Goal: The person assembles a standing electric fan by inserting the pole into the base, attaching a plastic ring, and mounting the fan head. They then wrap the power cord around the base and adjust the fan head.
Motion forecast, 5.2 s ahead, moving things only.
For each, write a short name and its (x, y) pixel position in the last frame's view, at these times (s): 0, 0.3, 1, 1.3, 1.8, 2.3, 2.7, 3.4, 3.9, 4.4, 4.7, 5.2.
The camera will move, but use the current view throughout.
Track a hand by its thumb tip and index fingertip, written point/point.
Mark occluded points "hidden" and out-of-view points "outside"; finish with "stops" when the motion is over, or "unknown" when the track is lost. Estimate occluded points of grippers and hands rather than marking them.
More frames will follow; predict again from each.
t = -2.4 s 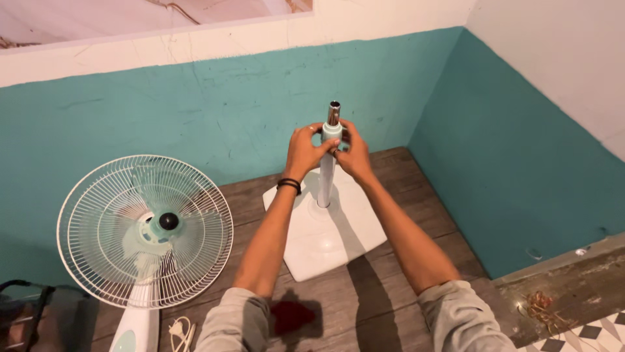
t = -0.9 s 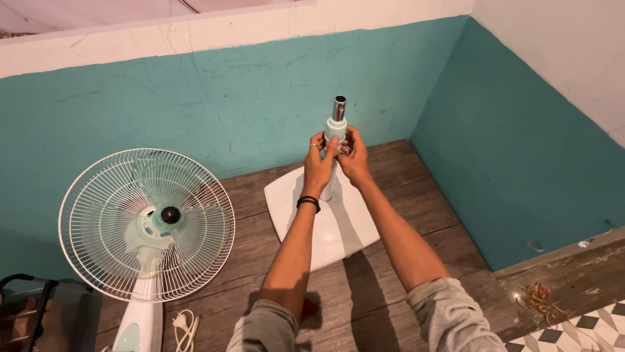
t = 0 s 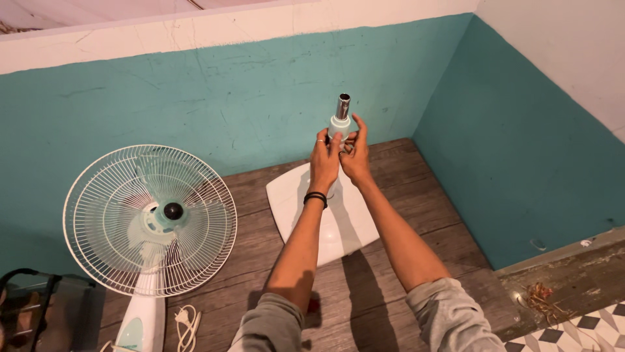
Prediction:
pale green plastic ring collar: (340, 127) (342, 127) (341, 129) (342, 126) (339, 130) (342, 128) (343, 127) (352, 131) (360, 131) hidden hidden hidden
left hand: (336, 134)/(330, 129) (338, 134)/(332, 128) (353, 140)/(328, 129) (347, 137)/(332, 130) (358, 139)/(327, 120) (347, 133)/(335, 110) (354, 127)/(337, 107) (361, 100)/(349, 100) (360, 101)/(350, 95) stops
right hand: (337, 149)/(354, 120) (339, 148)/(353, 124) (331, 148)/(359, 118) (332, 145)/(355, 111) (331, 145)/(346, 122) (339, 151)/(350, 124) (337, 149)/(350, 127) (334, 149)/(350, 129) (337, 134)/(355, 115) (335, 135)/(359, 112) (334, 138)/(361, 115) (344, 149)/(365, 117)

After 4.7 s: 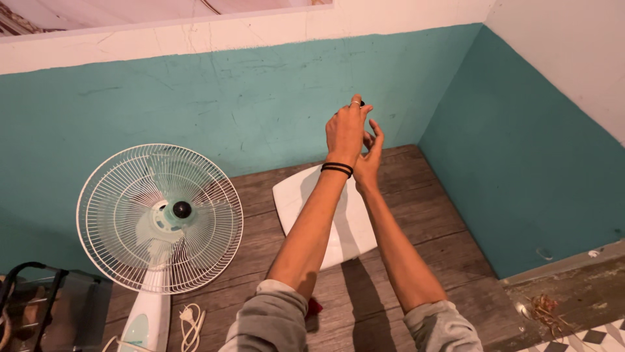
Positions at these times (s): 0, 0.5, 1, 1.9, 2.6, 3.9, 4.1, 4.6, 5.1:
right hand: (343, 143)/(370, 120) (352, 154)/(373, 123) (353, 155)/(373, 123) (344, 150)/(365, 125) (347, 143)/(360, 129) (350, 135)/(363, 128) (342, 138)/(356, 121) (341, 149)/(358, 127) (348, 148)/(357, 140)

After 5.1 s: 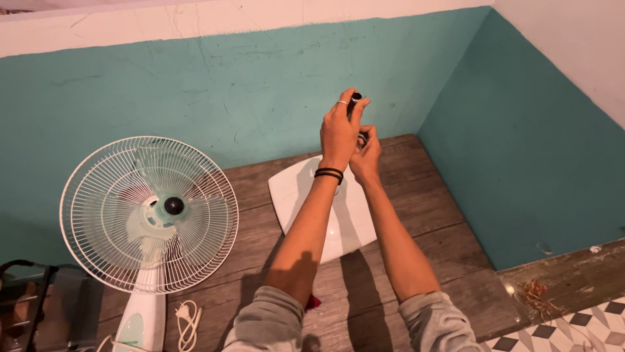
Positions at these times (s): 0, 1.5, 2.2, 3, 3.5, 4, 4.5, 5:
pale green plastic ring collar: (361, 138) (353, 125) (351, 128) stops
left hand: (365, 100)/(355, 91) (366, 121)/(353, 109) (363, 130)/(342, 107) (348, 133)/(330, 119) (351, 134)/(332, 121) (355, 132)/(332, 122) (355, 135)/(334, 124) (356, 138)/(335, 127)
right hand: (346, 141)/(355, 133) (333, 145)/(337, 136) (333, 144)/(336, 137) (338, 142)/(335, 143) (338, 140)/(336, 142) (344, 138)/(336, 140) (335, 142)/(334, 139) (333, 145)/(333, 143)

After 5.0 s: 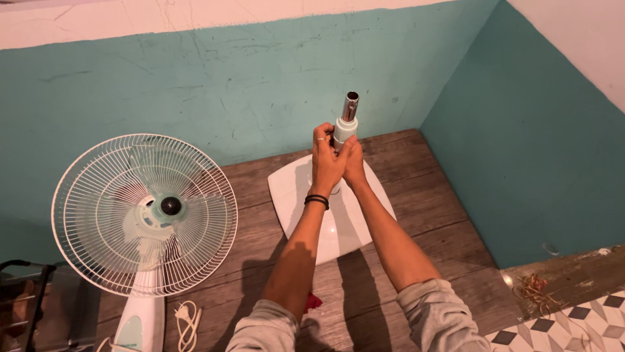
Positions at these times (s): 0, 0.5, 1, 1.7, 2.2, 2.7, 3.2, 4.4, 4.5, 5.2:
pale green plastic ring collar: (346, 129) (345, 129) (346, 129) (348, 130) (349, 130) (348, 129) (348, 128) (347, 131) (347, 133) (345, 116)
left hand: (354, 139)/(332, 128) (354, 140)/(332, 127) (351, 139)/(332, 127) (358, 141)/(336, 125) (353, 143)/(338, 123) (347, 137)/(338, 119) (350, 140)/(337, 124) (347, 142)/(338, 126) (344, 143)/(339, 127) (326, 265)/(313, 241)
right hand: (330, 145)/(331, 143) (333, 142)/(332, 141) (332, 142)/(332, 142) (332, 144)/(332, 141) (334, 144)/(335, 141) (332, 145)/(334, 137) (331, 143)/(333, 141) (330, 148)/(333, 140) (330, 152)/(333, 142) (332, 235)/(338, 212)

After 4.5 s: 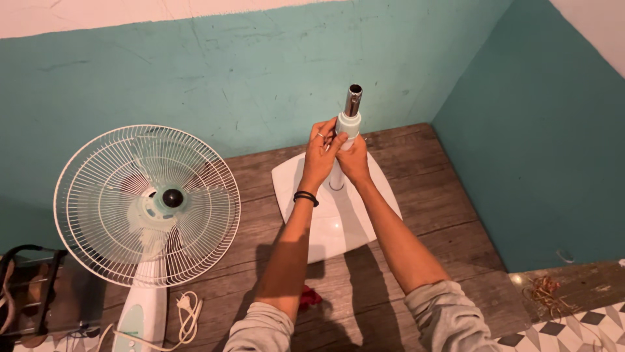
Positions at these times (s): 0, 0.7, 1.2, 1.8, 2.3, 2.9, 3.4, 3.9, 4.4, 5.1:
white fan base with pole: (336, 189) (334, 181) (334, 175) (334, 177) (334, 180) (357, 168) stops
pale green plastic ring collar: (348, 124) (347, 103) stops
fan head with grille, control column and cord: (151, 222) (151, 222) (151, 222) (151, 222) (151, 222) (151, 222) (151, 222) (151, 222) (136, 208) (156, 205)
left hand: (345, 134)/(340, 118) (326, 258)/(314, 233) (316, 244)/(314, 219) (318, 241)/(305, 225) (315, 244)/(303, 231) (288, 270)/(284, 267) (214, 284)/(214, 296) (115, 302)/(117, 304) (130, 283)/(115, 277) (161, 247)/(156, 248)
right hand: (332, 143)/(335, 133) (333, 227)/(341, 204) (332, 242)/(336, 213) (370, 223)/(384, 203) (373, 227)/(387, 209) (299, 293)/(307, 265) (254, 311)/(251, 304) (175, 329)/(176, 307) (159, 311)/(154, 286) (118, 325)/(154, 274)

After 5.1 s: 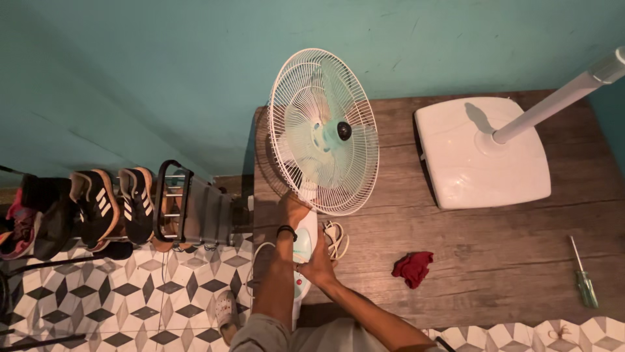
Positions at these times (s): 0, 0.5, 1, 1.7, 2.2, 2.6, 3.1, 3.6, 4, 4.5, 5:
fan head with grille, control column and cord: (316, 156) (316, 158) (347, 140) (511, 128) (555, 120) (504, 134) (536, 109) outside outside outside outside
left hand: (315, 198)/(305, 198) (313, 206)/(302, 203) (344, 192)/(335, 180) (514, 199)/(493, 176) (577, 198)/(547, 170) (532, 212)/(508, 188) (599, 200)/(578, 162) (591, 183)/(574, 143) (624, 215)/(594, 159) outside outside
right hand: (290, 265)/(319, 224) (294, 275)/(323, 232) (340, 287)/(376, 231) (467, 277)/(515, 233) (534, 273)/(560, 228) (556, 282)/(574, 233) (544, 254)/(565, 211) (567, 206)/(602, 172) outside outside outside

